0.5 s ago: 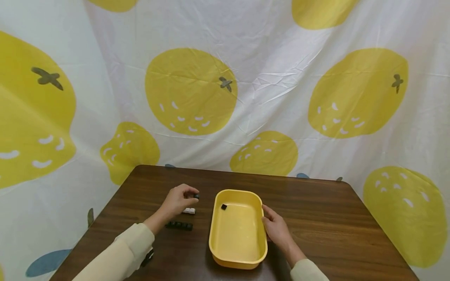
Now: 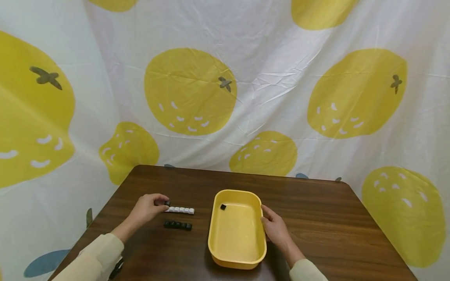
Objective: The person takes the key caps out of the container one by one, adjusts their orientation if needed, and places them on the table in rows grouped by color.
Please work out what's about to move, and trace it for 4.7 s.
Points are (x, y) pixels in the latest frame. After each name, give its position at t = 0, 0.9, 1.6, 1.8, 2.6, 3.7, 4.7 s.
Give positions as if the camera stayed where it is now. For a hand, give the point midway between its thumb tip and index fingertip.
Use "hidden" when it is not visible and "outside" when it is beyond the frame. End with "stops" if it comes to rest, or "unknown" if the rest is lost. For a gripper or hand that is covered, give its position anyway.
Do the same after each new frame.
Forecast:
black key cap: (167, 203) (160, 221) stops
black key cap: (223, 207) (223, 207) (223, 207) (223, 207) (223, 207) (226, 208) (230, 197)
left hand: (175, 200) (168, 218) (171, 213) (181, 202) (228, 202) (227, 207) (233, 196)

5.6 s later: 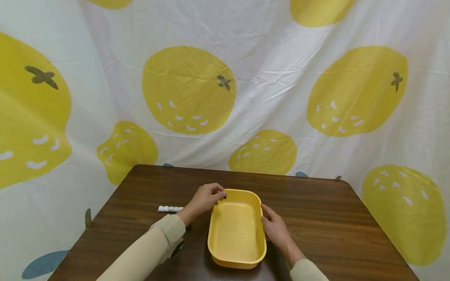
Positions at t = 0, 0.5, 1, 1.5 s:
black key cap: (224, 196) (209, 194) (175, 200) (154, 214)
left hand: (228, 192) (215, 192) (183, 197) (161, 210)

